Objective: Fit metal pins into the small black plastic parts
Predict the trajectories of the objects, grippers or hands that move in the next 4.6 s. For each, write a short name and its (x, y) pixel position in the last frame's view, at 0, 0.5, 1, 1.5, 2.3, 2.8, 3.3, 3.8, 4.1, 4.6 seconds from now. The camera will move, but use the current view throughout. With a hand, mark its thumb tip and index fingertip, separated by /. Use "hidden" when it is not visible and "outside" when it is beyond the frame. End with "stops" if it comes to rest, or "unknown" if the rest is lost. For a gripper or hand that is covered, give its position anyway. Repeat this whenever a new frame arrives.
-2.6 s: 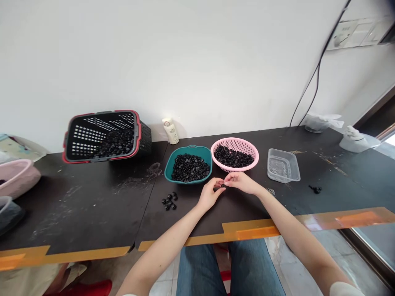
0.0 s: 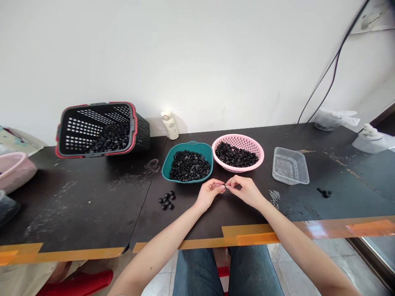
right hand: (229, 187)/(233, 190) (229, 186)/(228, 186) (231, 179)/(230, 176) (218, 161)/(219, 163) (230, 176)/(226, 175) (227, 179)/(226, 180) (226, 180)/(227, 183) (226, 182)/(225, 183) stops

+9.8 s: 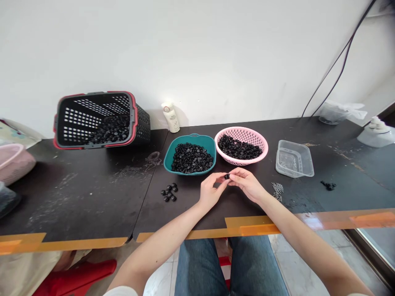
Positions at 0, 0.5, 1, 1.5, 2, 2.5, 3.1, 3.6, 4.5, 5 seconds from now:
right hand: (231, 177)/(230, 175) (231, 178)/(227, 174) (230, 180)/(228, 175) (230, 180)/(229, 175) (231, 178)/(230, 176) (231, 177)/(230, 174) (231, 178)/(233, 178) (232, 179)/(234, 179) (231, 181)/(238, 178) (231, 179)/(236, 176)

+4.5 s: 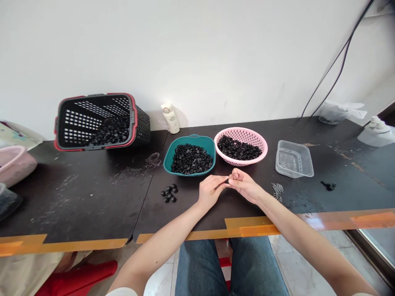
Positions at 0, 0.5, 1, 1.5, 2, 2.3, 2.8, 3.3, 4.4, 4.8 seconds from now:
left hand: (227, 185)/(229, 179) (227, 183)/(229, 175) (191, 199)/(193, 195) (188, 168)/(188, 166) (190, 166)/(188, 166) (200, 155)/(199, 153) (231, 177)/(227, 186) (232, 182)/(232, 180) (229, 178)/(228, 176) (229, 177)/(230, 176)
right hand: (230, 182)/(237, 179) (231, 180)/(236, 177) (224, 188)/(226, 187) (240, 174)/(239, 174) (284, 182)/(282, 181) (277, 192)/(274, 192) (272, 192)/(273, 192) (274, 187)/(275, 188) (232, 176)/(234, 175) (232, 176)/(230, 174)

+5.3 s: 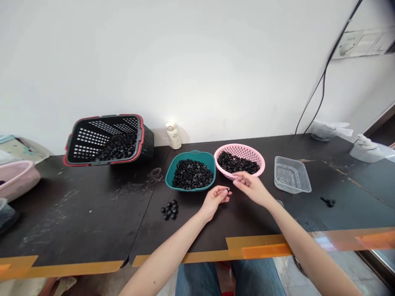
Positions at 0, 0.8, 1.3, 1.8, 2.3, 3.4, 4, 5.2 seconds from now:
left hand: (227, 191)/(229, 189) (226, 191)/(227, 189) (227, 192)/(226, 192) (225, 192)/(225, 190) (225, 194)/(224, 190) (223, 193)/(222, 190) (223, 193)/(222, 190) (224, 193)/(220, 193)
right hand: (235, 180)/(232, 175) (232, 171)/(233, 171) (229, 195)/(226, 193) (230, 192)/(230, 186) (228, 193)/(225, 186) (227, 190)/(224, 184) stops

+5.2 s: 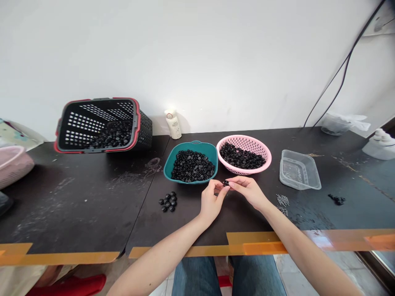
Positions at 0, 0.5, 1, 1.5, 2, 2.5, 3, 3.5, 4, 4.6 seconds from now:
small black plastic part: (226, 183) (227, 192) (227, 189) stops
left hand: (227, 188)/(223, 188) (234, 196)/(226, 189) (229, 192)/(229, 184) stops
right hand: (230, 185)/(226, 181) (231, 193)/(226, 192) (230, 189)/(228, 188) (230, 189)/(227, 185) (231, 187)/(228, 181) (231, 188)/(230, 185) (231, 188)/(229, 183) (231, 188)/(229, 183) (231, 188)/(230, 184) (232, 187)/(232, 187)

